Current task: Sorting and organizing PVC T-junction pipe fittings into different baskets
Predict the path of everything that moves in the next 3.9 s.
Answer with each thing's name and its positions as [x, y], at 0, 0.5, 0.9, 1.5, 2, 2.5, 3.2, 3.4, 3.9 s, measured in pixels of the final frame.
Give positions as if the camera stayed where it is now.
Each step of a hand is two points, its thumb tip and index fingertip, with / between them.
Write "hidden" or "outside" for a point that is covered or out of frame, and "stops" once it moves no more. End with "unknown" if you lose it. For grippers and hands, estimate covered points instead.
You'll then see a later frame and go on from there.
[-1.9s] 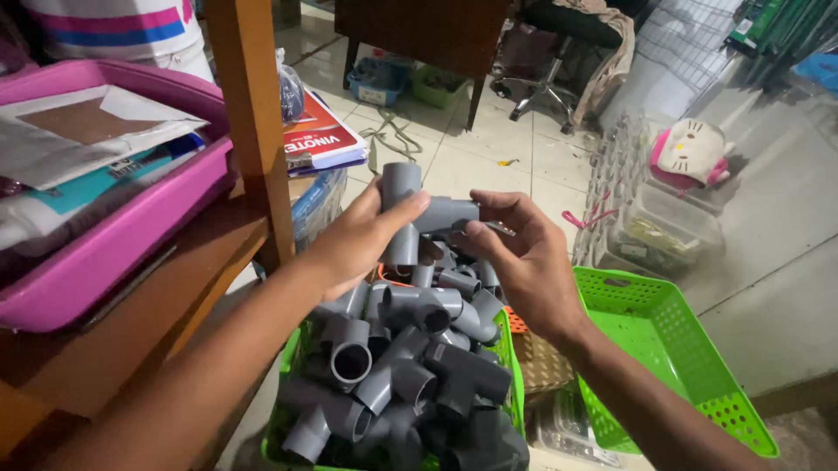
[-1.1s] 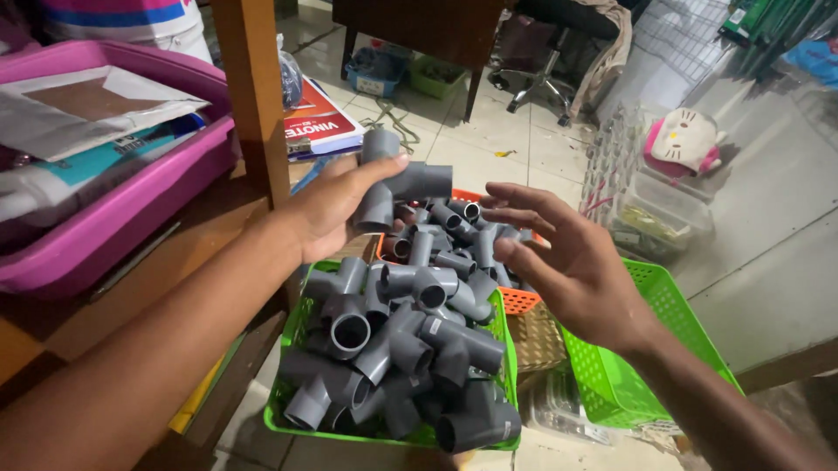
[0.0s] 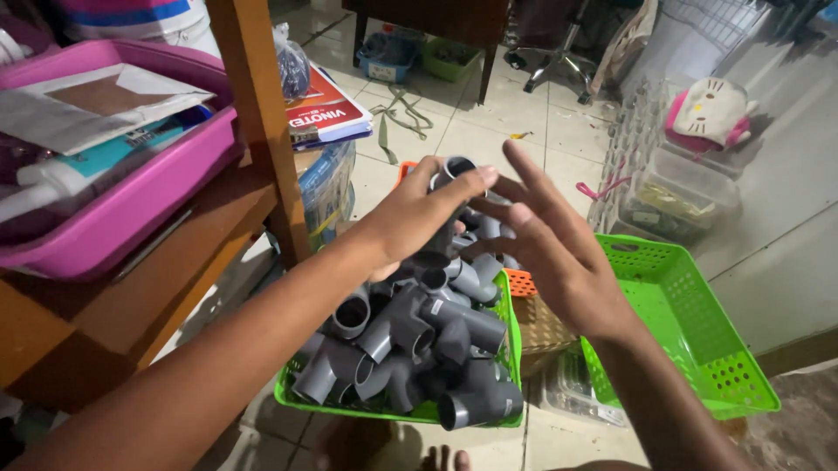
gray PVC T-fitting: [443, 216] [406, 159] [394, 203] [413, 226] [407, 238] [431, 220] [424, 226] stops
short gray PVC pipe: [456, 173] [381, 115] [366, 161] [388, 170] [391, 181] [390, 182] [396, 199] stops
short gray PVC pipe: hidden hidden [500, 224] [488, 208] [488, 229] [478, 172] hidden hidden hidden
left hand: [489, 171]/[477, 179] [363, 82]/[414, 124] [342, 134]/[416, 168] [364, 139]/[444, 189] [376, 148]/[439, 190] [379, 161]/[451, 162] [388, 172]/[409, 178] [388, 170]/[401, 181] [392, 169]/[403, 174]
right hand: [519, 216]/[509, 144] [512, 222]/[511, 202] [478, 235]/[496, 207] [493, 221]/[500, 202] [491, 227]/[478, 215] [423, 265]/[503, 181] [518, 224]/[520, 195] [513, 242]/[521, 226] [505, 249]/[501, 238]

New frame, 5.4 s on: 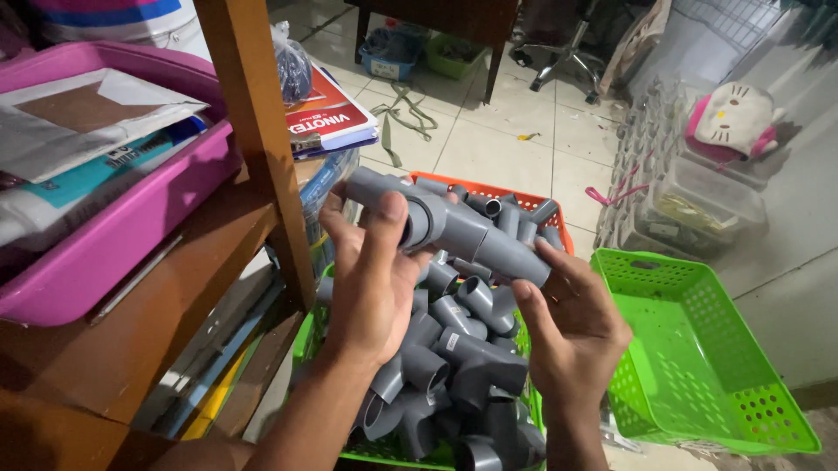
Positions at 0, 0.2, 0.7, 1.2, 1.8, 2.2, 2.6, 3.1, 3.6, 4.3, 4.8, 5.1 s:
gray PVC T-fitting: [432, 220] [441, 220] [459, 246] [511, 287] [686, 305] [661, 322] stops
short gray PVC pipe: [411, 225] [422, 235] [483, 277] [563, 307] [619, 310] [636, 311] [626, 308] stops
short gray PVC pipe: [365, 186] [364, 175] [414, 202] [500, 224] [696, 291] [666, 354] [659, 352] stops
short gray PVC pipe: [513, 258] [519, 257] hidden hidden hidden [670, 301] [663, 298] stops
gray PVC T-fitting: [481, 364] [481, 364] [481, 364] [481, 364] [481, 364] [481, 364] [481, 364] [508, 321] [439, 229] [394, 220] [446, 256] [465, 280]
short gray PVC pipe: hidden hidden hidden hidden hidden hidden hidden hidden hidden [549, 257] [557, 235] [533, 259]
left hand: [394, 203]/[365, 172] [415, 222]/[366, 170] [505, 275]/[419, 196] [543, 310]/[499, 200] [464, 301]/[454, 233] [419, 298]/[419, 255] [423, 301]/[420, 271] [457, 273]/[460, 254] [442, 242]/[436, 215] [380, 201]/[397, 203] [467, 251]/[466, 235] [481, 284]/[484, 253]
right hand: [521, 285]/[546, 247] [521, 279]/[551, 233] [479, 314]/[513, 231] [493, 312]/[507, 246] [661, 304]/[674, 299] [665, 331]/[681, 295] [514, 401]/[496, 350] [538, 350]/[527, 297] [558, 246]/[567, 225] [540, 264]/[555, 246] [589, 254]/[582, 230] [572, 262]/[560, 230]

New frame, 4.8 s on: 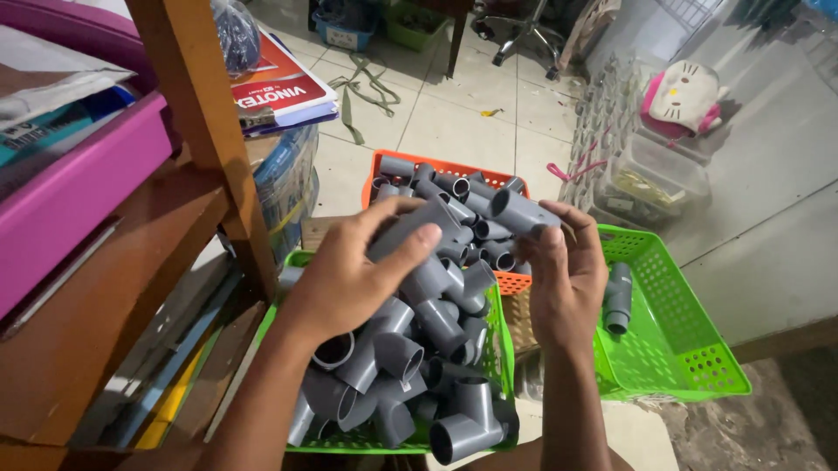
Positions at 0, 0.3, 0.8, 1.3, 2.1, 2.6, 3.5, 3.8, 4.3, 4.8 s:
gray PVC T-fitting: [416, 239] [437, 264] [423, 244] [387, 229] [418, 249] [436, 266] [373, 236] [379, 237] [356, 232] [370, 226]
short gray PVC pipe: [525, 213] [503, 238] hidden hidden hidden hidden [334, 192] [339, 198] [319, 186] [320, 201]
short gray PVC pipe: hidden hidden hidden [524, 261] [491, 281] [500, 305] [403, 191] [408, 190] [382, 177] [403, 177]
short gray PVC pipe: hidden hidden hidden hidden hidden hidden hidden hidden [506, 231] [530, 238]
left hand: [438, 233]/[436, 216] [453, 267]/[454, 234] [425, 232]/[441, 180] [373, 192]/[374, 169] [431, 217]/[418, 169] [492, 310]/[443, 182] [363, 187]/[345, 197] [375, 187]/[350, 191] [342, 175]/[352, 186] [361, 192]/[333, 209]
right hand: [557, 231]/[549, 208] [542, 241]/[529, 208] [586, 236]/[588, 193] [506, 260]/[514, 243] [511, 285]/[491, 260] [508, 297]/[505, 293] [525, 274]/[533, 223] [514, 256]/[505, 234] [493, 252]/[491, 217] [535, 241]/[549, 209]

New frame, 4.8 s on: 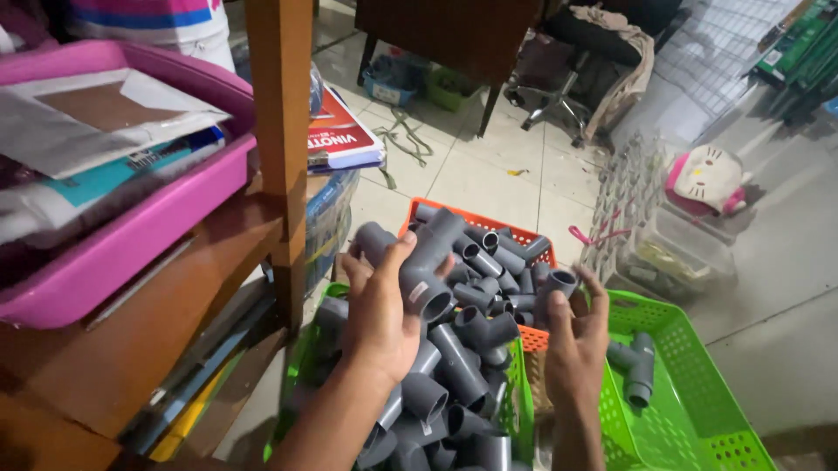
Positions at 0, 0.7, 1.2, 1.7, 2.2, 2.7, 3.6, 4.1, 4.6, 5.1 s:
gray PVC T-fitting: [412, 266] [430, 277] [470, 293] [554, 295] [676, 352] [645, 393] stops
short gray PVC pipe: [371, 238] [357, 252] [388, 265] [531, 300] [620, 349] hidden hidden hidden hidden hidden
short gray PVC pipe: [446, 225] [448, 216] [491, 236] [539, 251] [680, 320] hidden hidden hidden hidden hidden
short gray PVC pipe: [555, 294] [503, 316] [525, 337] [651, 359] [740, 375] [718, 387] [683, 407] stops
gray PVC T-fitting: [457, 364] [457, 364] [457, 364] [457, 364] [457, 364] [457, 364] [433, 379] [472, 293] [439, 276] [445, 281]
left hand: [409, 235]/[379, 247] [403, 239]/[372, 249] [448, 267]/[400, 261] [540, 333]/[546, 308] [476, 327]/[485, 287] [405, 311]/[401, 278] [400, 277]/[427, 264] [486, 288]/[499, 271] [457, 264]/[453, 263] [465, 269]/[459, 266]
right hand: [560, 298]/[575, 269] [512, 339]/[531, 304] [517, 355]/[526, 316] [596, 311]/[540, 284] [692, 349]/[740, 359] [666, 368]/[726, 361] [445, 395]/[450, 361] [500, 331]/[507, 296] [526, 307]/[529, 294] [555, 298]/[561, 280]

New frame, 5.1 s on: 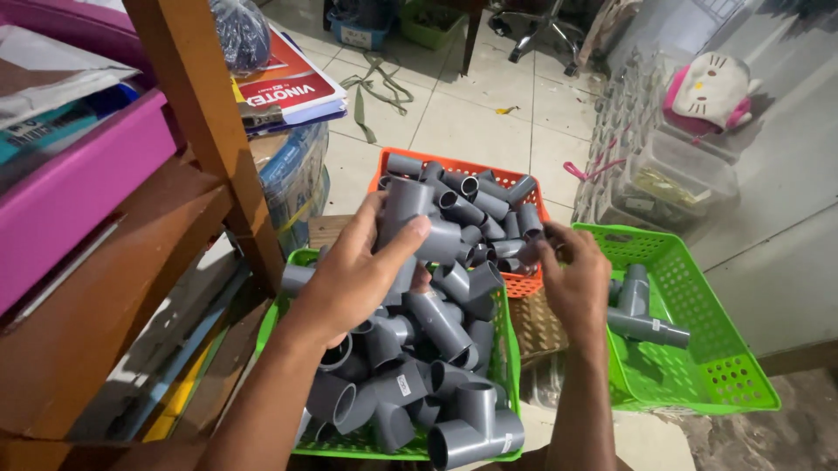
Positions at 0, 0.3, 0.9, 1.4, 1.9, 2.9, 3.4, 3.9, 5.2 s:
gray PVC T-fitting: [410, 237] [450, 263] [458, 287] [401, 239] [403, 245] [396, 253] [402, 252] [386, 243] [403, 234]
short gray PVC pipe: [537, 250] [539, 234] [496, 267] hidden hidden hidden hidden hidden [374, 184]
short gray PVC pipe: hidden hidden hidden hidden hidden [511, 258] [512, 217] [457, 246] [456, 237]
left hand: [423, 222]/[420, 219] [470, 276]/[475, 224] [484, 317]/[497, 222] [396, 203]/[400, 184] [402, 198]/[401, 188] [396, 205]/[391, 190] [407, 210]/[397, 189] [378, 200]/[369, 175] [434, 228]/[365, 153]
right hand: [539, 242]/[545, 222] [575, 250]/[589, 213] [508, 284]/[499, 242] [527, 250]/[514, 229] [501, 254]/[494, 244] [501, 261]/[506, 248] [538, 231]/[540, 208] [490, 250]/[484, 226] [450, 272]/[473, 204]

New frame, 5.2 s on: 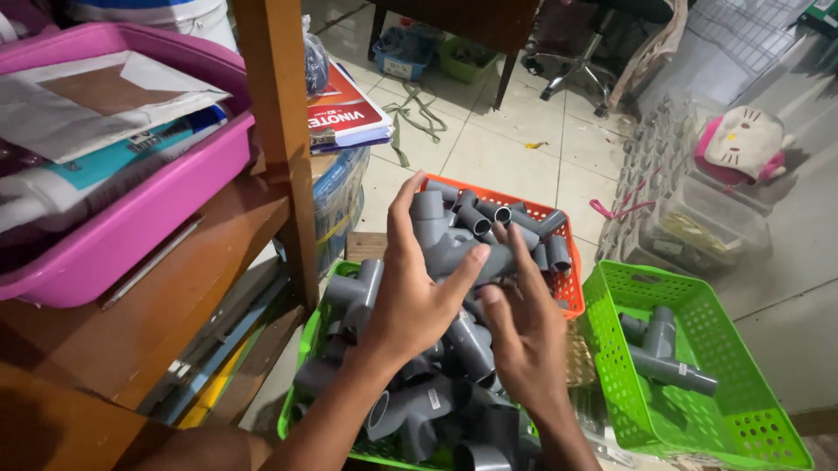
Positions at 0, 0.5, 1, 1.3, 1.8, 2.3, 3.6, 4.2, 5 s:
gray PVC T-fitting: [448, 253] [478, 275] [484, 266] [464, 221] [463, 225] [475, 242] [478, 246] [487, 270] [562, 288]
short gray PVC pipe: [427, 205] [433, 227] hidden hidden hidden hidden hidden hidden hidden
short gray PVC pipe: [498, 259] [522, 240] [484, 209] [426, 174] [428, 182] [449, 193] [459, 190] [483, 210] [582, 267]
short gray PVC pipe: hidden hidden hidden hidden hidden [538, 251] [554, 229] [557, 275] hidden
left hand: [479, 249]/[422, 178] [461, 231]/[459, 201] [479, 266]/[475, 194] [439, 217]/[417, 165] [446, 222]/[418, 177] [459, 233]/[441, 182] [458, 230]/[448, 177] [475, 252]/[477, 193] [563, 327]/[581, 248]
right hand: [489, 291]/[513, 230] [472, 313]/[523, 220] [547, 247]/[506, 204] [528, 231]/[524, 214] [511, 249]/[513, 234] [512, 255]/[512, 251] [557, 232]/[561, 216] [567, 267]/[543, 250] [536, 284]/[551, 254]

